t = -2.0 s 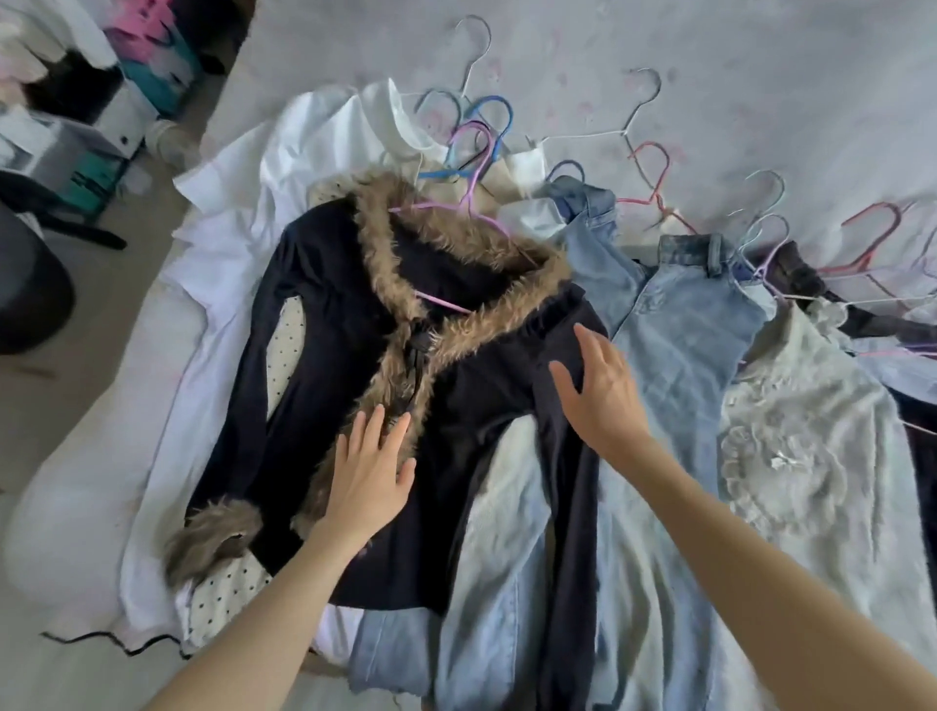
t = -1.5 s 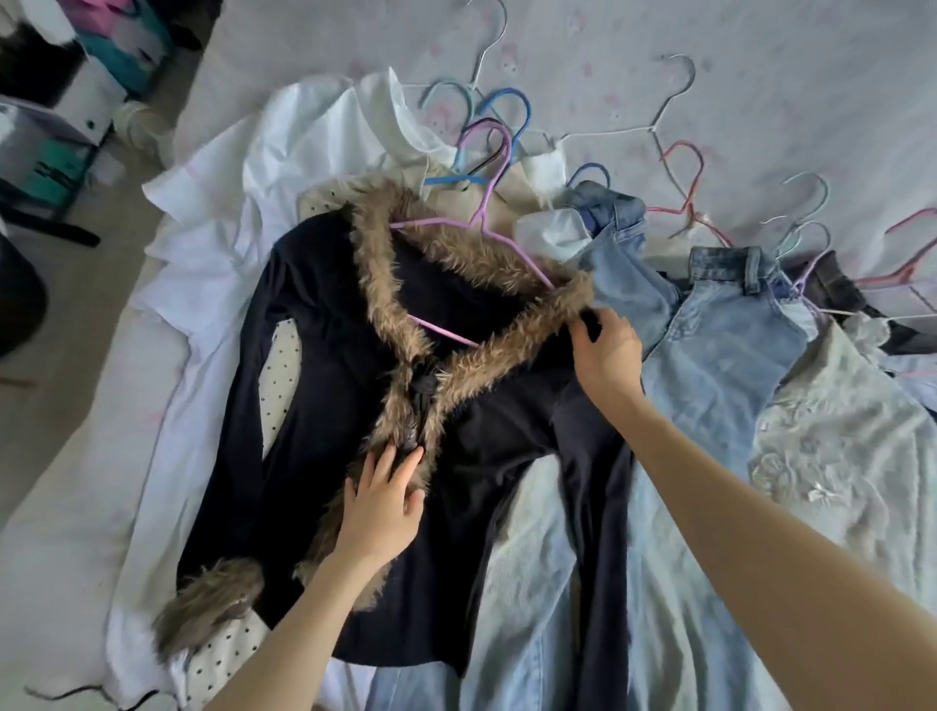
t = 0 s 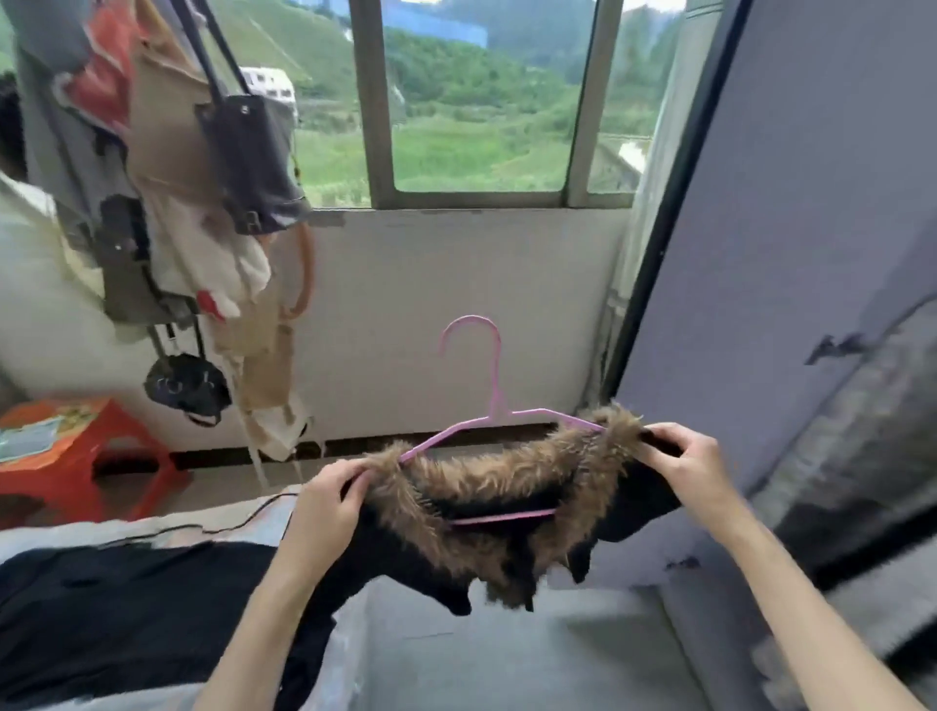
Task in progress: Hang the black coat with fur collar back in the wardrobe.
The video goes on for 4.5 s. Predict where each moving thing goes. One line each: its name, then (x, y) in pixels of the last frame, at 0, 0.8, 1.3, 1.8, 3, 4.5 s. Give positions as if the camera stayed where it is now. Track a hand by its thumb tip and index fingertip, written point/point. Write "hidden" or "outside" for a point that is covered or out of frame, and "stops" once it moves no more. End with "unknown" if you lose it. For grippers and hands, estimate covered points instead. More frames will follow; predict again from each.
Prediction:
black fur-collared coat on pink hanger: (498, 550) (729, 561) (911, 583) outside outside outside
left hand: (366, 477)/(376, 466) (664, 378)/(676, 380) (875, 393)/(895, 390) outside outside (703, 424)/(702, 393)
right hand: (620, 441)/(623, 437) outside outside outside outside (766, 413)/(762, 378)

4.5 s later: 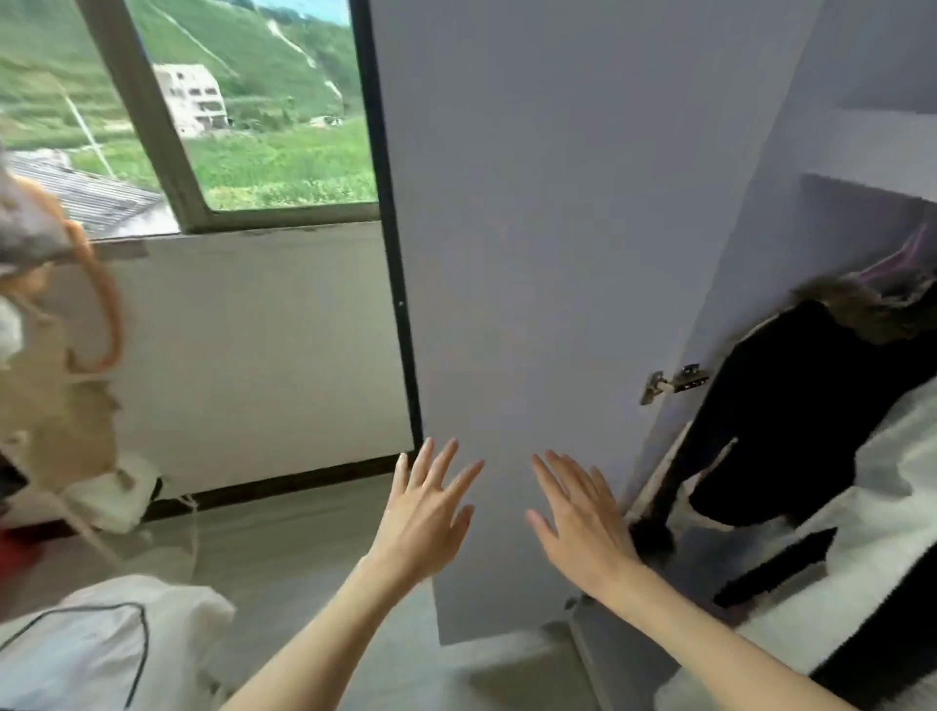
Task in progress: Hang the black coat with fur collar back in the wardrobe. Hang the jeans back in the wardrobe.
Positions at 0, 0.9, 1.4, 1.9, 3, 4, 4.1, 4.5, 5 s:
left hand: (464, 521)/(471, 475) outside unknown
right hand: (529, 504)/(534, 451) outside unknown

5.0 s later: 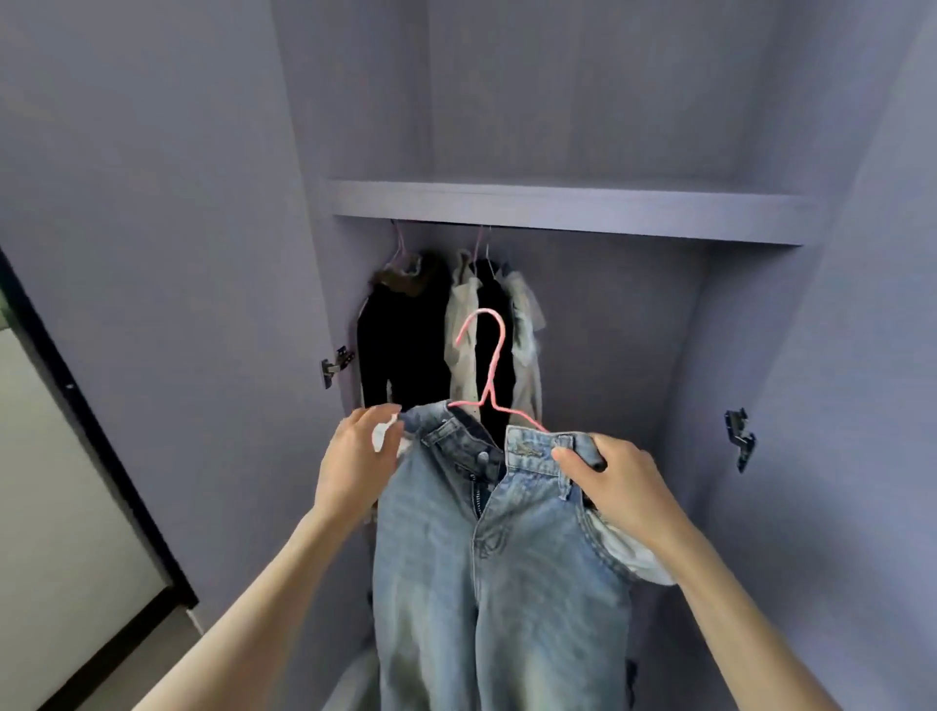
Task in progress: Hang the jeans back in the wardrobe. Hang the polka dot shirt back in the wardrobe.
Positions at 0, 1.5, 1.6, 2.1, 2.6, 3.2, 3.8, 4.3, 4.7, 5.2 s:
blue jeans on red hanger: (490, 594) (562, 396) (558, 393) (529, 373) (521, 377) (507, 369) (486, 455) stops
left hand: (396, 420)/(399, 404) (531, 318)/(530, 302) (524, 320)/(524, 304) (494, 327)/(464, 308) (485, 324)/(475, 315) (465, 318)/(460, 305) (406, 426)/(400, 402) (310, 650)/(274, 638) outside unknown
right hand: (557, 444)/(602, 473) (572, 302)/(577, 315) (566, 297)/(570, 308) (535, 278)/(541, 290) (507, 296)/(518, 275) (483, 297)/(491, 279) (432, 408)/(433, 389) (341, 598)/(322, 568) outside unknown

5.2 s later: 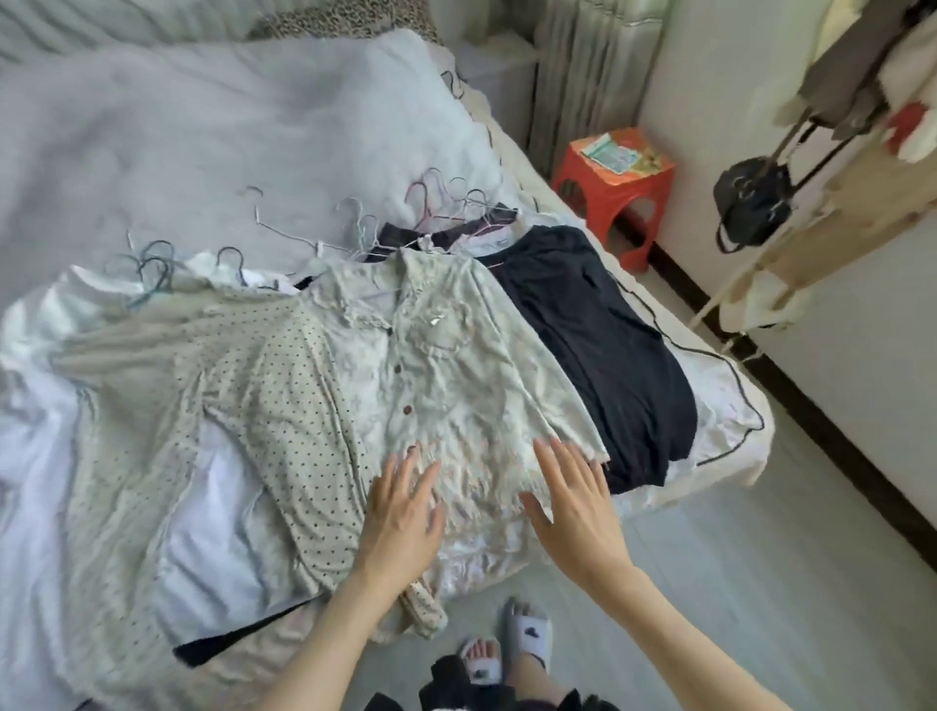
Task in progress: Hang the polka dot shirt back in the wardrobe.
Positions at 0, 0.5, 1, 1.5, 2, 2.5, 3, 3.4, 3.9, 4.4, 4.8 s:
beige polka dot garment on blue hanger: (220, 388) (220, 388) (220, 388) (197, 384) (186, 353) (338, 328) (810, 506) outside hidden hidden hidden
left hand: (444, 495)/(436, 445) (304, 418)/(293, 394) (218, 401)/(207, 379) (214, 391)/(210, 378) (140, 365)/(127, 341) (261, 229)/(267, 233) (752, 284)/(764, 283) outside unknown
right hand: (521, 495)/(538, 450) (361, 360)/(370, 327) (266, 325)/(267, 302) (235, 292)/(243, 301) (242, 278)/(244, 284) (461, 237)/(461, 253) outside unknown

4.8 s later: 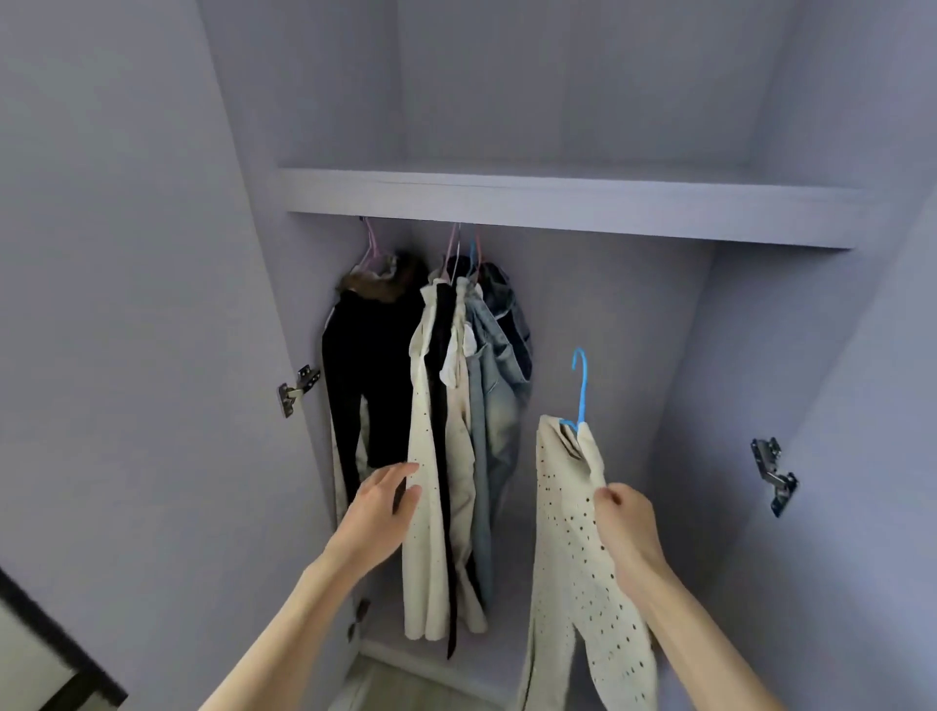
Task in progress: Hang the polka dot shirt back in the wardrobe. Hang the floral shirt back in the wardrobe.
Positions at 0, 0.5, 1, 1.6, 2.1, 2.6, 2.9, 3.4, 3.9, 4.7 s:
beige polka dot garment on blue hanger: (583, 564) (510, 366) (473, 294) (471, 282) (449, 401) stops
left hand: (415, 481)/(417, 456) (446, 351)/(427, 326) (473, 336)/(445, 307) (457, 335)/(439, 310) (432, 351)/(423, 312) (340, 446)/(320, 414) (238, 646)/(196, 624) unknown
right hand: (607, 500)/(610, 511) (537, 334)/(531, 342) (510, 282)/(502, 290) (482, 292)/(479, 295) (460, 313)/(474, 290) (379, 427)/(379, 406) (287, 581)/(264, 539) outside unknown

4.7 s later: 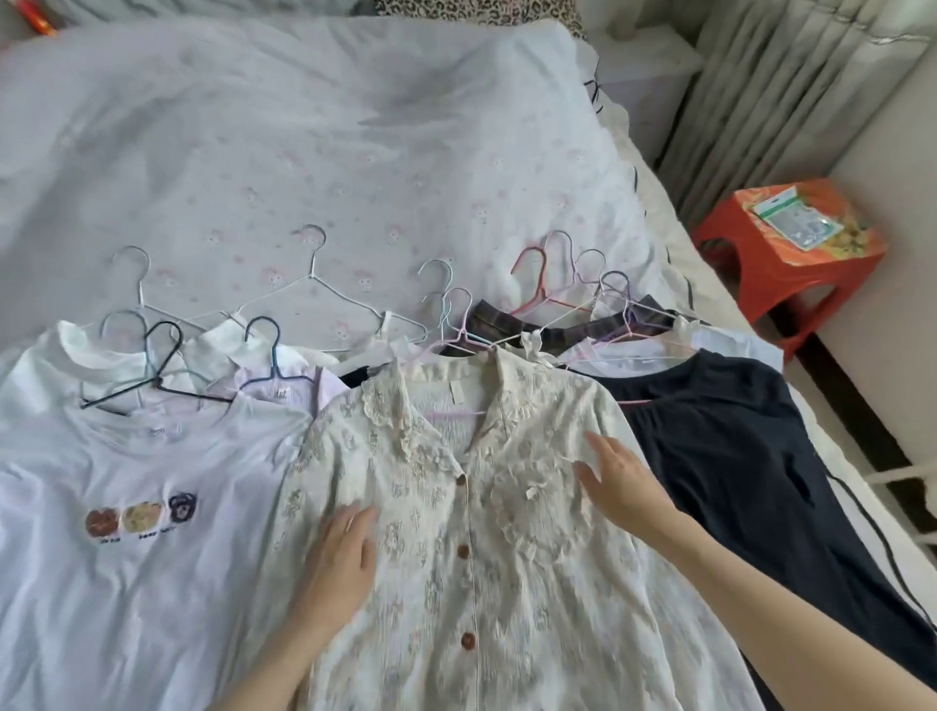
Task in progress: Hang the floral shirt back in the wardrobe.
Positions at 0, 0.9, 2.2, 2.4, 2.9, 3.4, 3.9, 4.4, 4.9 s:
left hand: (367, 535)/(373, 499) (384, 386)/(366, 400) unknown
right hand: (576, 455)/(586, 421) (509, 369)/(528, 383) unknown

